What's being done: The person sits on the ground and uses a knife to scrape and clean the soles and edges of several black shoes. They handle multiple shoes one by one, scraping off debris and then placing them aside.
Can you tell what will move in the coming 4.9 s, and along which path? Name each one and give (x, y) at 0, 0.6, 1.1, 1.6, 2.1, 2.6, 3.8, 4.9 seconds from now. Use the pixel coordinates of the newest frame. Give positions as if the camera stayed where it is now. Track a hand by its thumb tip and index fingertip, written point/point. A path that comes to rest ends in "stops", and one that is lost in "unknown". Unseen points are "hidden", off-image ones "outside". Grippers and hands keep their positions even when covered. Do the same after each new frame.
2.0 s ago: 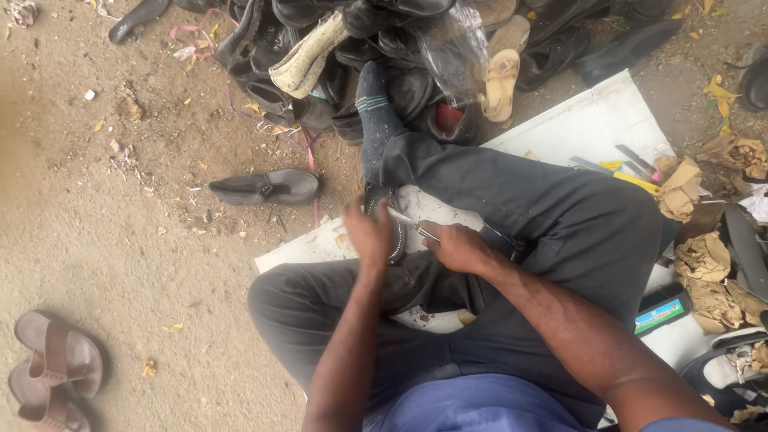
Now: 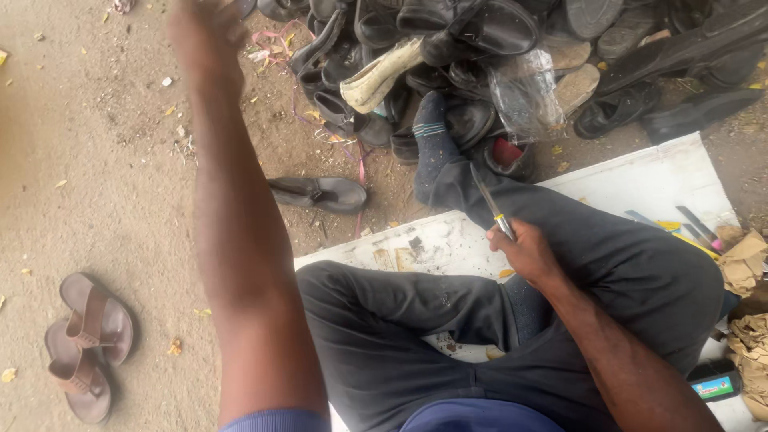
knife with yellow handle: (493, 206) (474, 226) (465, 231) (437, 244) (418, 241) (415, 243) (397, 263) (429, 254)
black strap shoe: (314, 193) (319, 196) (377, 221) (380, 225) (377, 224) (378, 223) (382, 227) (402, 227)
left hand: (216, 8)/(230, 6) (313, 205)/(312, 195) (383, 231)/(384, 229) (393, 230)/(390, 229) (394, 231)/(393, 226) (393, 229)/(390, 225) (390, 229)/(387, 225) (412, 240)/(410, 241)
right hand: (492, 236)/(493, 242) (477, 252)/(486, 256) (472, 256)/(476, 259) (451, 264)/(459, 260) (428, 260)/(432, 250) (424, 261)/(429, 258) (398, 272)/(399, 284) (434, 269)/(438, 269)

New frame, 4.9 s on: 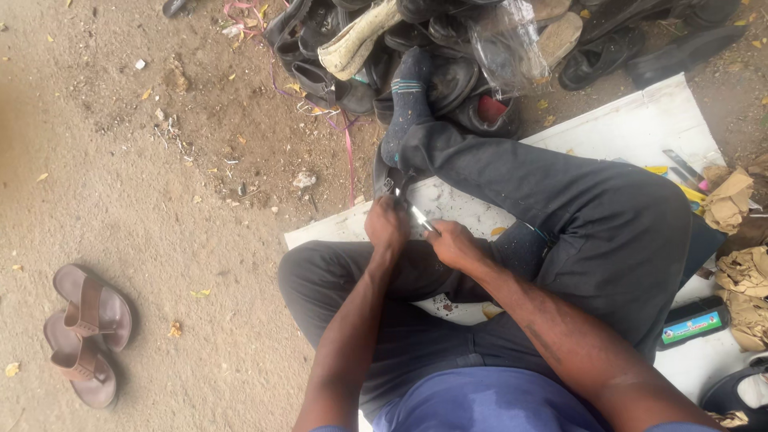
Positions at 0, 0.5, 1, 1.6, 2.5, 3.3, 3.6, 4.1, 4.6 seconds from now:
knife with yellow handle: (418, 214) (426, 242) (447, 242) (449, 258) (441, 248) (476, 254) (442, 188) (430, 211) (429, 214)
black strap shoe: (388, 186) (397, 188) (415, 190) (427, 192) (423, 200) (399, 222) (378, 188) stops
left hand: (399, 201)/(398, 203) (409, 199)/(406, 197) (430, 194)/(432, 192) (425, 185)/(426, 183) (412, 237)/(430, 210) (426, 242)/(437, 231) (410, 183)/(409, 178) (409, 184)/(410, 181) (404, 181)/(404, 176)
right hand: (424, 227)/(427, 228) (431, 256)/(434, 256) (444, 251)/(448, 253) (447, 275)/(449, 276) (443, 261)/(442, 269) (483, 257)/(483, 249) (451, 199)/(456, 203) (435, 226)/(441, 230) (432, 226)/(437, 226)

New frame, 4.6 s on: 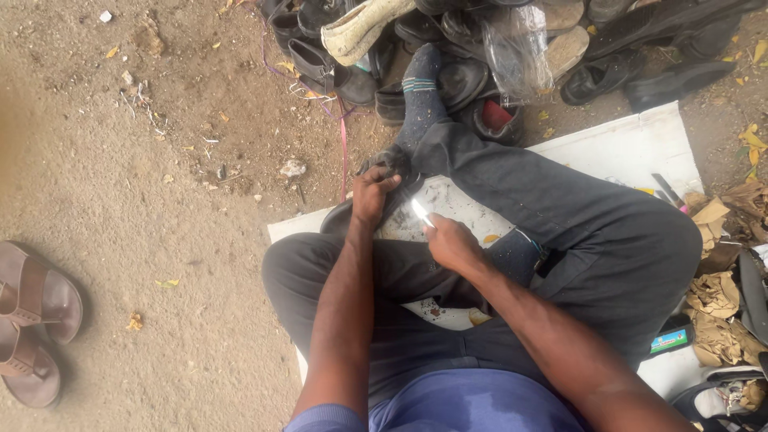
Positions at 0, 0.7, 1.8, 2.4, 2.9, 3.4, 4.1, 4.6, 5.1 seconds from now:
knife with yellow handle: (422, 214) (408, 234) (430, 212) (423, 222) (422, 245) (425, 245) (411, 258) (396, 199) (396, 226)
black strap shoe: (374, 186) (376, 185) (392, 169) (403, 156) (399, 171) (402, 177) (381, 184) (342, 198) (336, 203)
left hand: (398, 178)/(398, 174) (387, 172)/(387, 165) (402, 190)/(391, 182) (404, 181)/(398, 177) (400, 177)/(402, 176) (398, 178)/(401, 175) (370, 172)/(376, 176) (388, 203)/(376, 187) (376, 204)/(371, 213)
right hand: (425, 225)/(429, 226) (409, 251)/(413, 242) (436, 226)/(440, 225) (428, 232)/(430, 239) (421, 252)/(422, 256) (424, 260)/(426, 271) (408, 278)/(408, 271) (408, 215)/(404, 199) (407, 243)/(404, 223)

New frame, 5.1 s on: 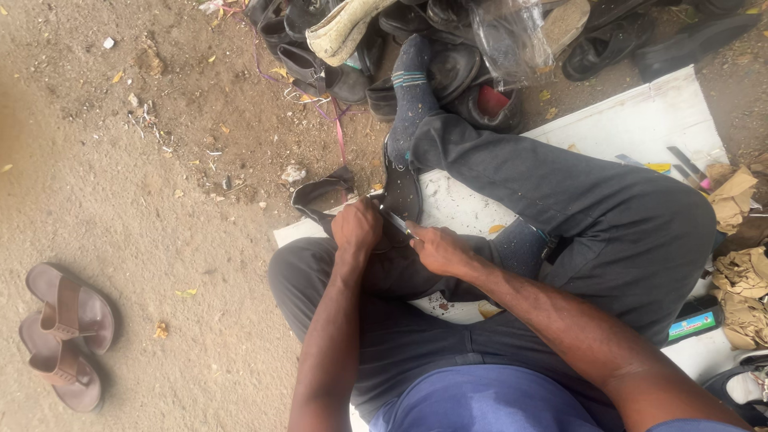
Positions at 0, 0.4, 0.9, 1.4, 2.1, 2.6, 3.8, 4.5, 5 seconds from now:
knife with yellow handle: (398, 223) (399, 236) (450, 218) (445, 218) (424, 213) (433, 231) (469, 174) (422, 215) (420, 223)
black strap shoe: (336, 204) (332, 209) (293, 242) (332, 188) (340, 204) (347, 208) (373, 247) hidden hidden
cream shoe: (346, 28) (346, 28) (346, 28) (346, 28) (346, 28) (346, 28) (346, 28) (356, 4) (374, 154)
left hand: (376, 202)/(372, 212) (368, 210)/(361, 214) (266, 241)/(273, 237) (374, 179)/(366, 176) (407, 220)/(383, 174) (362, 210)/(358, 185) (357, 242)/(359, 246) (352, 59)/(329, 49) (395, 208)/(393, 213)
right hand: (410, 240)/(406, 220) (413, 246)/(402, 228) (473, 240)/(462, 226) (462, 233)/(456, 215) (442, 225)/(431, 209) (453, 244)/(444, 224) (476, 207)/(472, 184) (438, 239)/(436, 221) (405, 219)/(415, 180)

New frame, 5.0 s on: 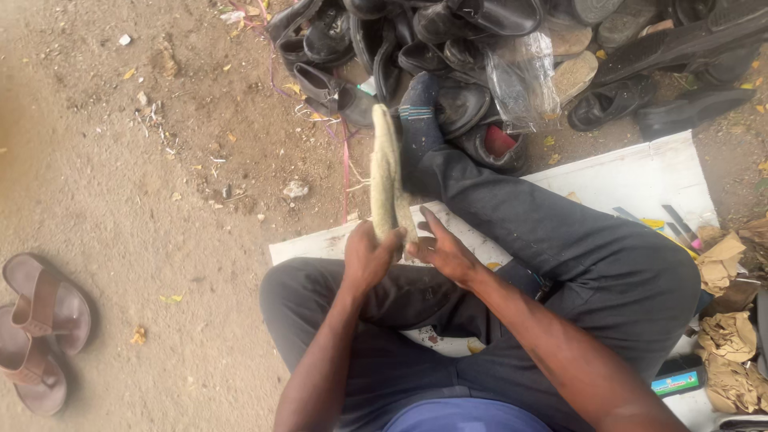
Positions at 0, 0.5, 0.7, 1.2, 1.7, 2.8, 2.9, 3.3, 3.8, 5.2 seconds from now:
cream shoe: (386, 178) (344, 191) (331, 187) (318, 169) (305, 200) (449, 89) (639, 125) hidden hidden hidden
brown sole with honeycomb heel: hidden (407, 236) (425, 233) (460, 225) (382, 207) hidden hidden hidden hidden hidden
black strap shoe: (480, 14) (480, 14) (480, 14) (480, 14) (480, 14) (480, 14) (480, 14) (480, 14) (480, 14) (381, 185)
left hand: (400, 232)/(398, 236) (302, 172)/(294, 166) (278, 173)/(280, 180) (313, 165)/(283, 164) (307, 137)/(303, 138) (446, 132)/(408, 123) (530, 143)/(499, 128) (501, 225)/(503, 228) (352, 191)/(345, 189) (341, 195)/(316, 182)
right hand: (410, 244)/(422, 205) (432, 246)/(403, 243) (463, 252)/(426, 250) (516, 269)/(471, 259) (512, 237)/(495, 218) (459, 267)/(451, 253) (459, 267)/(451, 255) (492, 198)/(488, 193) (468, 138)/(496, 119) (416, 207)/(417, 210)

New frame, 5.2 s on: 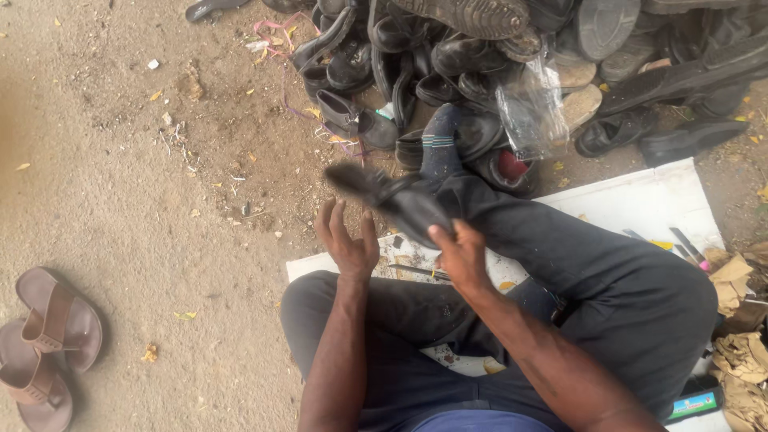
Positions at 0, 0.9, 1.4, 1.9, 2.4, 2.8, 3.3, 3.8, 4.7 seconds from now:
knife with yellow handle: (422, 271) (435, 264) (441, 261) (445, 229) (444, 240) (411, 229) (409, 231) (403, 218) (400, 272)
black strap shoe: (402, 204) (345, 212) (348, 214) (388, 231) (388, 220) stops
pink string: (361, 154) (361, 154) (361, 154) (361, 154) (374, 186) (376, 189) (369, 179) (370, 172) (369, 166)
left hand: (363, 212)/(341, 199) (350, 227)/(343, 226) (354, 222)/(353, 225) (397, 235)/(396, 232) (389, 197)/(386, 203) (392, 221)/(383, 198) (391, 219)/(386, 207) (394, 208)/(376, 204) (387, 211)/(369, 204)
right hand: (436, 226)/(436, 229) (438, 296)/(441, 289) (468, 271)/(467, 269) (461, 253)/(463, 246) (455, 264)/(458, 253) (419, 247)/(423, 241) (415, 246)/(418, 241) (408, 241)/(407, 250) (394, 259)/(388, 261)

